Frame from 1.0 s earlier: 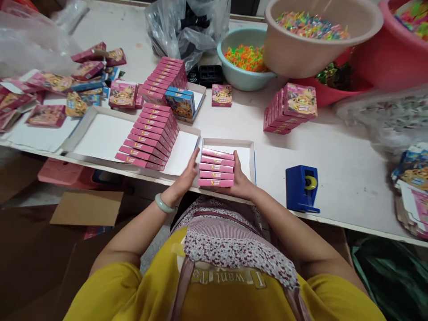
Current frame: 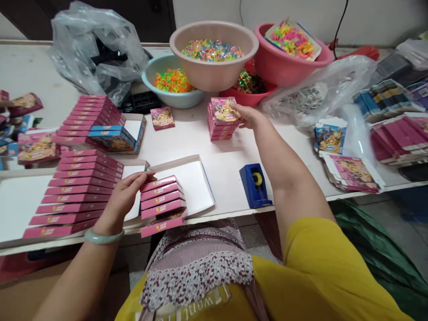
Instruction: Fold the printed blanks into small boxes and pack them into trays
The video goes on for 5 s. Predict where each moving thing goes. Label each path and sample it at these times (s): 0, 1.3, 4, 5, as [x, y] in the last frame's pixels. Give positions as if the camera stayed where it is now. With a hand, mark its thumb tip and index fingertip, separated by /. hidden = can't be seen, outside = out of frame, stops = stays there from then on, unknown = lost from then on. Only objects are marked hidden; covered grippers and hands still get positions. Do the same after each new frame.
bunch of pink boxes: [163, 205] [165, 216] [165, 216] [160, 215]
bunch of pink boxes: [224, 113] [226, 115] [181, 132] [166, 167]
left hand: [148, 174]/[152, 174] [169, 183]/[173, 182] [179, 148]/[168, 121] [158, 233]/[146, 197]
right hand: [225, 101]/[227, 108] [224, 113]/[225, 119] [177, 143]/[165, 115] [161, 174]/[146, 150]

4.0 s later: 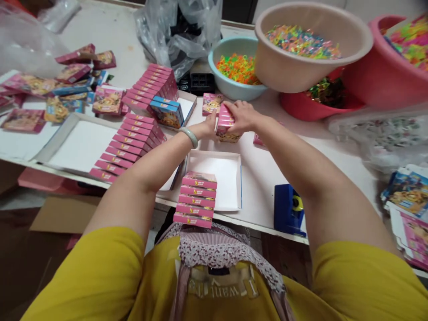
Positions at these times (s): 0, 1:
bunch of pink boxes: [227, 123] [200, 154]
left hand: [221, 140]/[219, 108] [186, 215]/[189, 179]
right hand: [221, 134]/[220, 101] [201, 160]/[193, 132]

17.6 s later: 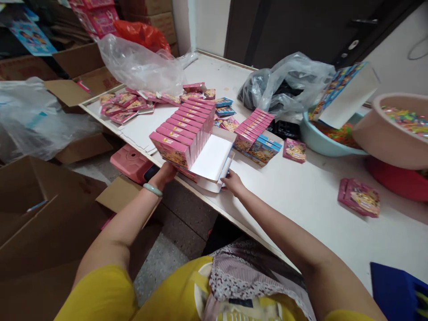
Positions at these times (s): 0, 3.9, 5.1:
bunch of pink boxes: [175, 143] [113, 84] [116, 86]
bunch of pink boxes: [195, 118] [138, 75] [142, 77]
white cardboard tray: [204, 154] [139, 103] [144, 103]
tray with a row of pink boxes: [204, 177] [150, 126] [161, 122]
tray of pink and blue boxes: [258, 139] [258, 139] [255, 148]
left hand: [180, 156]/[185, 153] [119, 117]/[135, 112] [219, 142]/[229, 144]
right hand: [220, 179]/[220, 172] [219, 171]/[213, 167] [267, 163]/[268, 158]

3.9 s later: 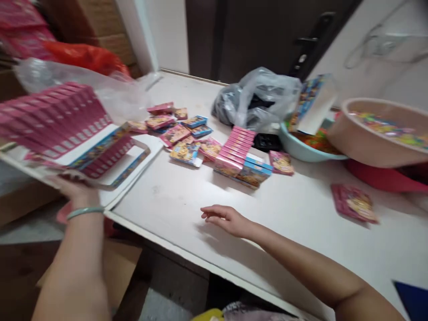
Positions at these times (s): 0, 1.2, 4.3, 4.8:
bunch of pink boxes: [30, 129] [23, 137] hidden hidden
tray of pink and blue boxes: [242, 160] [247, 176] [190, 186] [190, 186]
short stack of pink printed boxes: [354, 203] [354, 203] [354, 203] [332, 198]
left hand: [50, 172]/[84, 156] [203, 177]/[215, 175] unknown
right hand: [210, 221]/[201, 214] [263, 190]/[262, 183] [301, 193]/[296, 185] [340, 200]/[352, 197]

